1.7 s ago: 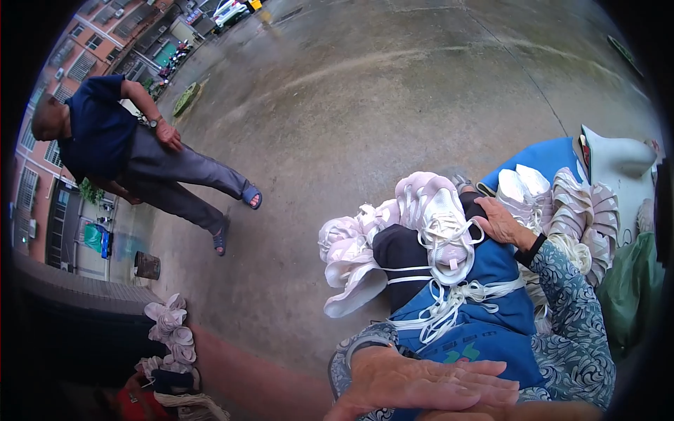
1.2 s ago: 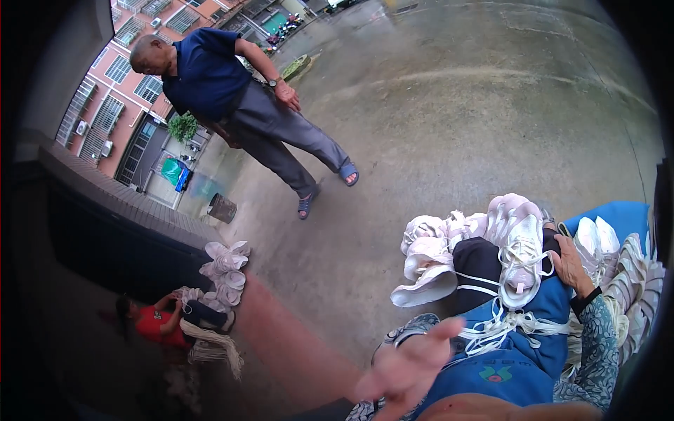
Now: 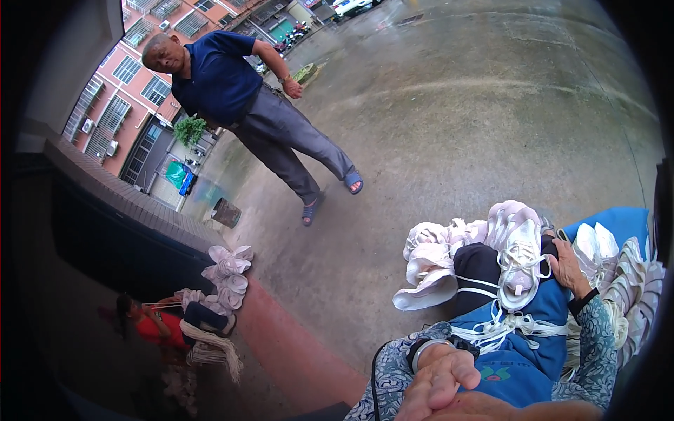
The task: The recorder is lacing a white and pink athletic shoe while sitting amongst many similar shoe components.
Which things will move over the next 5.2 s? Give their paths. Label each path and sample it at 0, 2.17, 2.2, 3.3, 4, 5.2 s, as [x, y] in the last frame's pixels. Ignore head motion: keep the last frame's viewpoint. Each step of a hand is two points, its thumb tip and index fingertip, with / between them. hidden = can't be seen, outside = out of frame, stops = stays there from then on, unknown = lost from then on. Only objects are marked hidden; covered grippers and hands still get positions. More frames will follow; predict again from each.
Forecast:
left hand: [404, 419]/outside [531, 278]/[550, 243] [530, 277]/[550, 244] [501, 273]/[497, 248] [490, 281]/[496, 257] [481, 277]/[483, 251]
right hand: [551, 258]/[556, 239] [506, 247]/[500, 220] [505, 247]/[498, 221] [553, 264]/[558, 244] [545, 266]/[553, 250] [533, 260]/[544, 248]

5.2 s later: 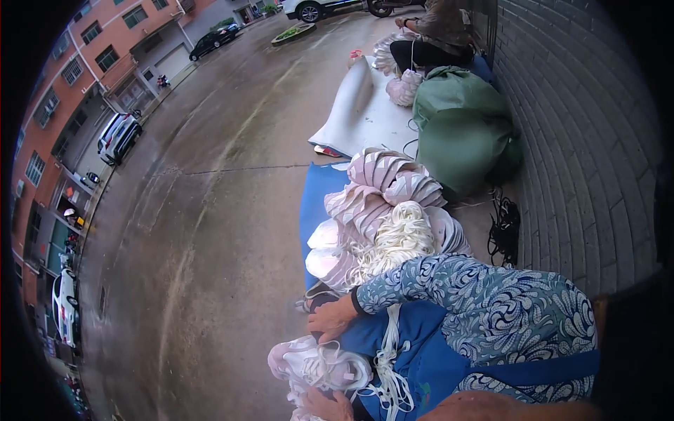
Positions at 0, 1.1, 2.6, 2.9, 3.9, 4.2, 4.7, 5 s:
laced white and pink shoe upper: [329, 368] [329, 368] [323, 365] [314, 391] outside outside [337, 411] outside
left hand: [340, 389]/[315, 385] [350, 399]/[341, 399] [369, 375]/[362, 371] [340, 415]/[329, 405] outside/[356, 420] outside outside outside
right hand: [325, 343]/[315, 327] [327, 331]/[314, 321] [295, 327]/[301, 344] [305, 355]/[312, 356] outside/[323, 419] outside outside outside

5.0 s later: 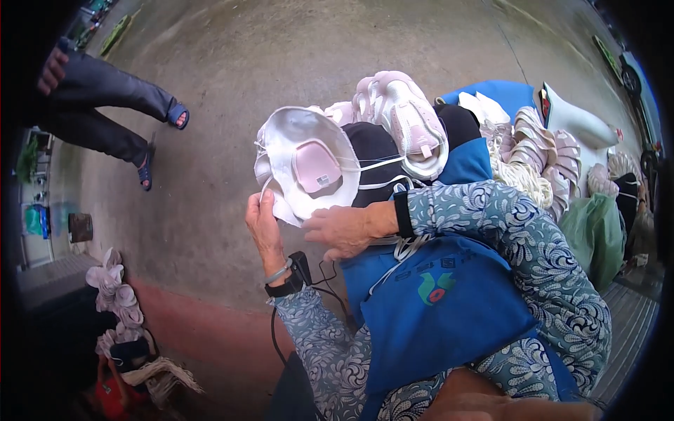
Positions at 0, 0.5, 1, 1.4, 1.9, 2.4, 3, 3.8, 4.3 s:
laced white and pink shoe upper: [309, 166] [312, 178] [298, 183] stops
unlaced white and pink shoe upper: [413, 126] [413, 126] [401, 126] [393, 124] [387, 132] [392, 137] [405, 132] stops
knotted bundle of white shoelaces: [409, 246] [409, 246] [409, 246] [409, 246] [409, 246] [409, 246] [412, 213] [439, 214] [444, 217]
left hand: [267, 189]/[274, 192] [312, 173]/[281, 150] [354, 163]/[348, 148] [387, 168]/[388, 128] [373, 167]/[375, 127] [378, 161]/[383, 129] [406, 207]/[409, 199] [411, 247]/[408, 236] [447, 230]/[443, 205]
right hand: [325, 252]/[311, 232] [364, 235]/[354, 222] [427, 142]/[428, 129] [413, 152]/[416, 131] [413, 162]/[410, 138] [413, 169]/[412, 138] [450, 210]/[452, 205] [493, 188]/[493, 187] [494, 189]/[490, 183]

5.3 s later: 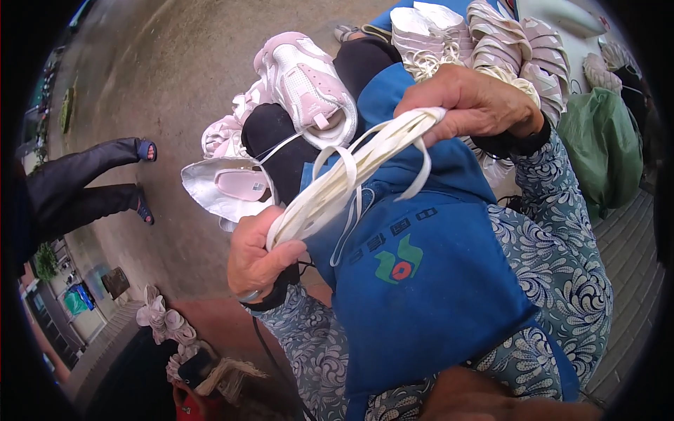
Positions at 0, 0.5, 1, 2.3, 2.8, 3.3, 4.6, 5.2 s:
knotted bundle of white shoelaces: [350, 174] [317, 191] [420, 63] [393, 123] [382, 132] [381, 147] [420, 154] [391, 181]
single white shoelace: hidden hidden hidden hidden hidden hidden [502, 55] [268, 113]
left hand: [298, 251]/[298, 224] [190, 301]/[188, 284] [157, 343]/[173, 340] [375, 154]/[375, 138] [378, 119]/[387, 117] [367, 124]/[383, 123] [425, 169]/[423, 143] [264, 137]/[289, 130]
right hand: [433, 150]/[408, 130] [492, 108]/[455, 93] [530, 6]/outside [430, 106]/[414, 100] [401, 117]/[395, 114] [410, 118]/[402, 119] unknown

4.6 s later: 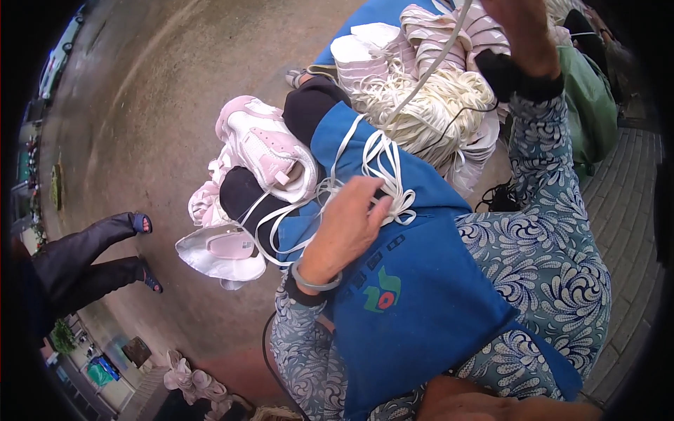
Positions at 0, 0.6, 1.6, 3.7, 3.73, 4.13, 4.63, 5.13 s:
knotted bundle of white shoelaces: [385, 184] [357, 219] stops
single white shoelace: [427, 76] [234, 195] [278, 165] [294, 118] [293, 117] [289, 119] [288, 130] [277, 137]
left hand: [387, 203]/[380, 178] [237, 215]/[255, 204] [255, 194]/[253, 180] [252, 222]/[246, 223] [251, 219]/[243, 220] [235, 197]/[234, 204] [242, 198]/[249, 194] [297, 189]/[279, 186]
right hand: outside [274, 220]/[237, 183] [309, 159]/[305, 127] [357, 105]/[354, 96] [351, 104]/[348, 95] [304, 110]/[304, 100] [304, 126]/[303, 119] [305, 160]/[303, 137]

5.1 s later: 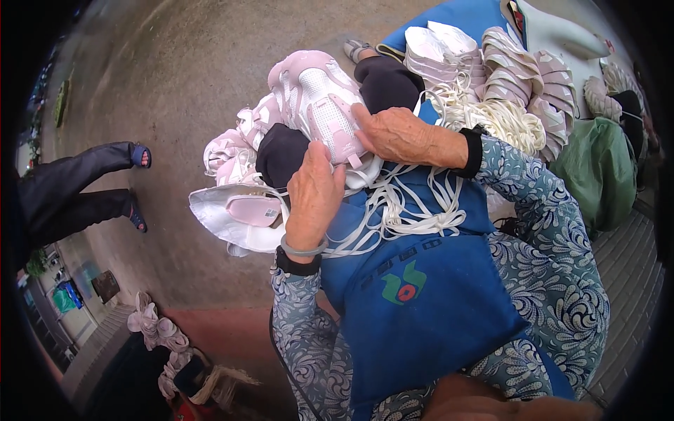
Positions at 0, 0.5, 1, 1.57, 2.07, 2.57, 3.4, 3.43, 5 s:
unlaced white and pink shoe upper: [326, 114] [330, 117] [332, 116] [334, 117] [332, 122] [331, 121] [335, 127] [334, 127] [329, 119]
single white shoelace: [337, 104] [323, 97] [319, 104] [323, 105] [322, 115] [320, 113] [320, 108] [318, 107] [305, 120]
left hand: [343, 163]/[325, 156] [291, 123]/[291, 119] [315, 120]/[302, 116] [321, 132]/[307, 127] [321, 146]/[308, 136] [322, 122]/[307, 115] [320, 110]/[314, 106] [319, 110]/[314, 106] [289, 136]/[285, 137]
right hand: [359, 137]/[363, 112] [334, 89]/[331, 86] [334, 98]/[332, 91] [340, 94]/[340, 92] [340, 109]/[342, 102] [340, 105]/[344, 101] [329, 106]/[330, 100] [329, 105]/[329, 100] [335, 105]/[322, 93]

